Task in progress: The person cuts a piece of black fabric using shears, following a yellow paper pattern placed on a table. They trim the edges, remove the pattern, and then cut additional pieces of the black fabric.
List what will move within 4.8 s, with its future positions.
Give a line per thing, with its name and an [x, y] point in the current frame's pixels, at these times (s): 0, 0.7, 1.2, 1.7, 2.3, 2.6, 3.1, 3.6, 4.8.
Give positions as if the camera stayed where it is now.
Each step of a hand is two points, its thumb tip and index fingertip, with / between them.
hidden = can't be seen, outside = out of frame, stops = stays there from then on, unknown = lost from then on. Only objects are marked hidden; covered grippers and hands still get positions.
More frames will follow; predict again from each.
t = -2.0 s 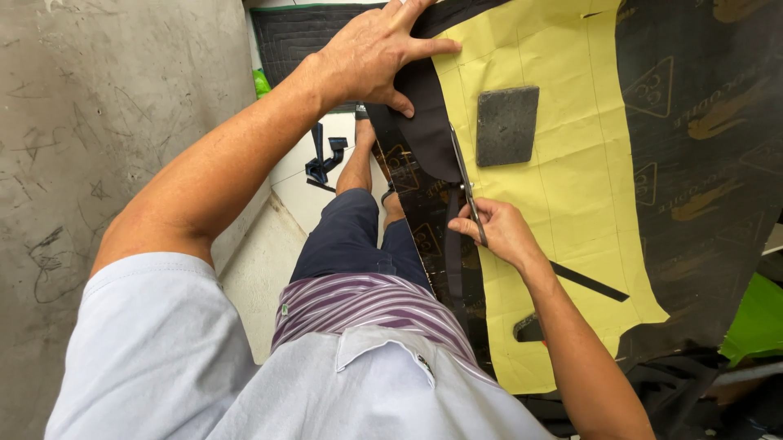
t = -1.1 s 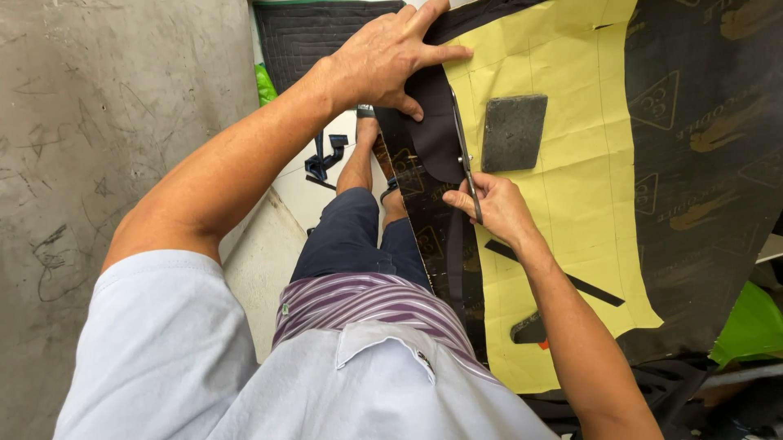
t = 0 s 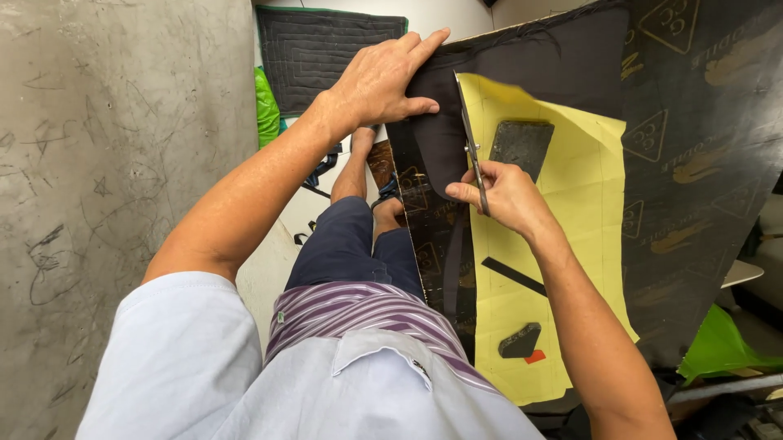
metal tailor's shears: [472, 153] [462, 130] [432, 264] [428, 247] [358, 396] [341, 364] [341, 375] [333, 369] [407, 198]
rounded black fabric offcut: [439, 137] [439, 137] [418, 119] [384, 168] [408, 315] outside outside outside hidden
left hand: [437, 110]/[445, 30] [435, 113]/[437, 28] [405, 105]/[396, 73] [359, 158]/[347, 142] [404, 329]/[408, 309] outside outside outside [450, 102]/[485, 75]
right hand: [448, 189]/[465, 193] [439, 165]/[459, 175] [412, 285]/[412, 287] [406, 258]/[394, 264] [349, 386]/[333, 395] [333, 359]/[321, 364] [341, 372]/[324, 370] [335, 363]/[315, 366] [385, 202]/[359, 212]

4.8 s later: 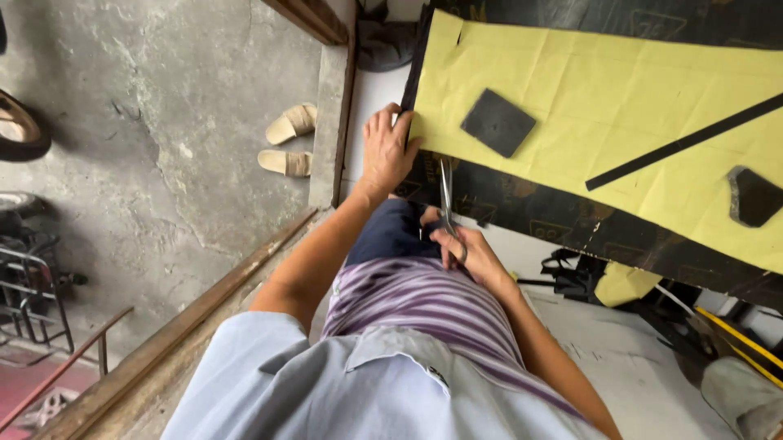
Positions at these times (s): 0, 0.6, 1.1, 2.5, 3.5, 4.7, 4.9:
metal tailor's shears: [447, 214] [418, 183] [411, 178] [395, 167] [398, 158] [405, 143] [403, 142]
thin black fabric strip: [415, 67] [415, 67] [415, 67] [402, 73] outside stops
left hand: [420, 143]/[412, 115] [415, 111]/[395, 140] [410, 135]/[398, 141] [400, 132]/[396, 138] [426, 52]/[443, 34] [414, 49]/[442, 32] [415, 48]/[441, 32]
right hand: [434, 230]/[435, 248] [398, 202]/[402, 208] [387, 197]/[390, 202] [369, 181]/[376, 192] [371, 174]/[377, 184] [377, 162]/[385, 170] [377, 160]/[386, 172]

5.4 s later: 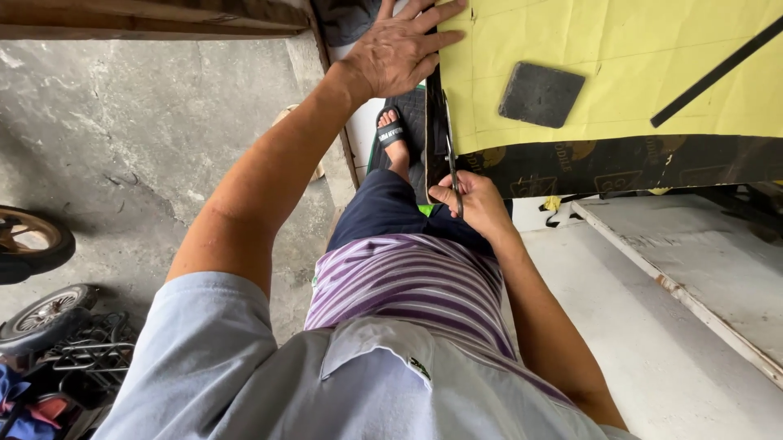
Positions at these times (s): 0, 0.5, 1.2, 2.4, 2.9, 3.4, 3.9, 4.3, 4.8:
metal tailor's shears: [451, 161] [449, 154] [446, 133] [446, 111] [444, 104] [448, 97] [449, 87] [446, 85] [446, 79]
thin black fabric strip: [436, 104] [436, 104] [436, 104] [436, 104] [429, 49] [438, 33] [443, 27] [439, 32] [442, 35]
left hand: [436, 53]/[461, 35] [438, 46]/[457, 30] [442, 20]/[443, 31] outside/[429, 26] outside outside outside outside outside
right hand: [430, 189]/[437, 195] [430, 184]/[439, 194] [424, 160]/[435, 172] [423, 137]/[435, 152] [419, 135]/[439, 148] [425, 121]/[437, 135] [423, 111]/[438, 127] [418, 111]/[440, 128] [417, 92]/[437, 124]

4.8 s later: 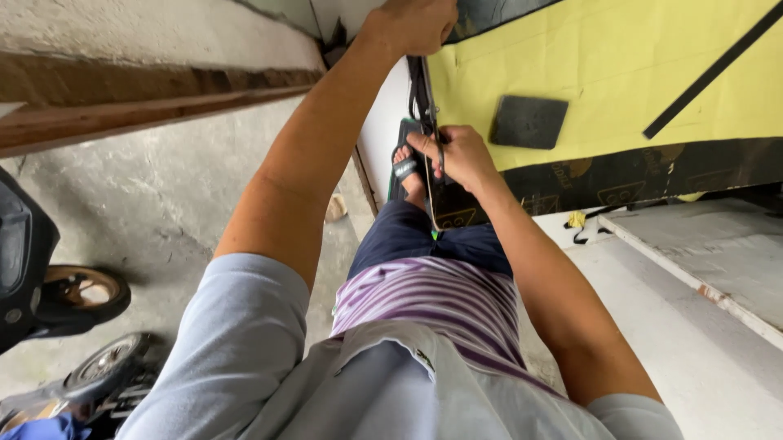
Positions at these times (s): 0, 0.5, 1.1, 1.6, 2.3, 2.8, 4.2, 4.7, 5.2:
metal tailor's shears: [433, 122] [483, 230] [542, 169] [522, 171] [716, 154] outside stops
yellow paper pattern: [630, 79] [630, 79] [630, 79] [630, 79] [630, 79] [630, 79] [630, 79] [574, 55] [648, 43]
square dark stone weight: [529, 122] [529, 122] [529, 122] [529, 122] [529, 122] [540, 114] outside stops
long black ruler: [717, 67] [717, 67] [717, 67] [717, 67] [717, 67] [717, 67] outside outside outside
left hand: [430, 31]/[424, 43] [417, 90]/[393, 70] [445, 43]/[414, 42] [443, 47]/[399, 36] [332, 160]/[307, 149] [609, 127]/[531, 114] outside [515, 144]/[513, 158] [626, 129]/[631, 150]
right hand: [409, 136]/[430, 161] [470, 272]/[495, 261] [536, 205]/[542, 206] [512, 204]/[523, 199] [694, 182]/[701, 188] outside outside outside outside

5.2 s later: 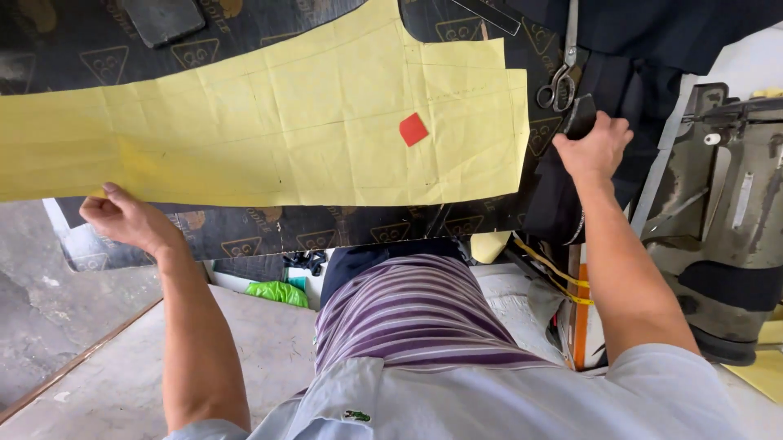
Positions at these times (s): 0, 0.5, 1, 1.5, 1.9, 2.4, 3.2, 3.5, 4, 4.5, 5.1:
yellow paper pattern: [281, 128] [376, 118] [402, 110] [400, 113] [399, 115] [461, 124] [431, 121] [444, 116] [437, 107] [369, 106] [369, 182]
irregular dark stone weight: [580, 117] [583, 136] stops
red tailor's chalk: [414, 128] [411, 129] [468, 173] [411, 154] [405, 161] [402, 155] [397, 147] [531, 147] [532, 140] [532, 133] [532, 133]
left hand: [106, 191]/[114, 209] [358, 155]/[348, 124] [301, 123]/[248, 109] [308, 147]/[271, 117] [301, 132]/[295, 134] [423, 90]/[402, 84] [377, 147]/[371, 122] [403, 117]/[378, 89] [411, 102]/[405, 100] [292, 175]/[296, 144] [317, 192]/[318, 185]
right hand: [559, 137]/[599, 116] [403, 144]/[422, 130] [466, 173]/[472, 172] [401, 152]/[412, 127] [399, 160]/[396, 147] [431, 132]/[426, 122] [394, 140]/[392, 140] [528, 145]/[528, 145] [501, 125]/[529, 108] [438, 143]/[438, 104] [391, 206]/[398, 205]

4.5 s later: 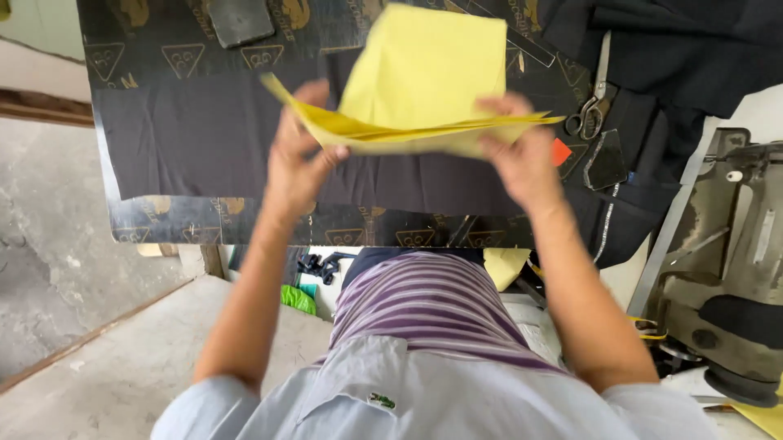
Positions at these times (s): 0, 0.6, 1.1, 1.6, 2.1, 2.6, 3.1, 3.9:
yellow paper pattern: [416, 104] [399, 183] [453, 192] [637, 212] outside [751, 381] [757, 413] [757, 413]
red tailor's chalk: [559, 152] [559, 152] [559, 152] [559, 152] [559, 152] [559, 152] [559, 152] [454, 130]
left hand: [346, 151]/[351, 127] [354, 183]/[354, 179] [421, 188]/[420, 167] [593, 258]/[600, 240] [708, 338]/[747, 315] [494, 224]/[495, 205] [379, 158]/[367, 130] [449, 155]/[460, 103]
right hand: [479, 135]/[481, 104] [420, 204]/[426, 206] [455, 237]/[461, 229] [631, 286]/[601, 259] outside [732, 377]/[754, 388] [574, 176]/[589, 159] [452, 131]/[462, 144]

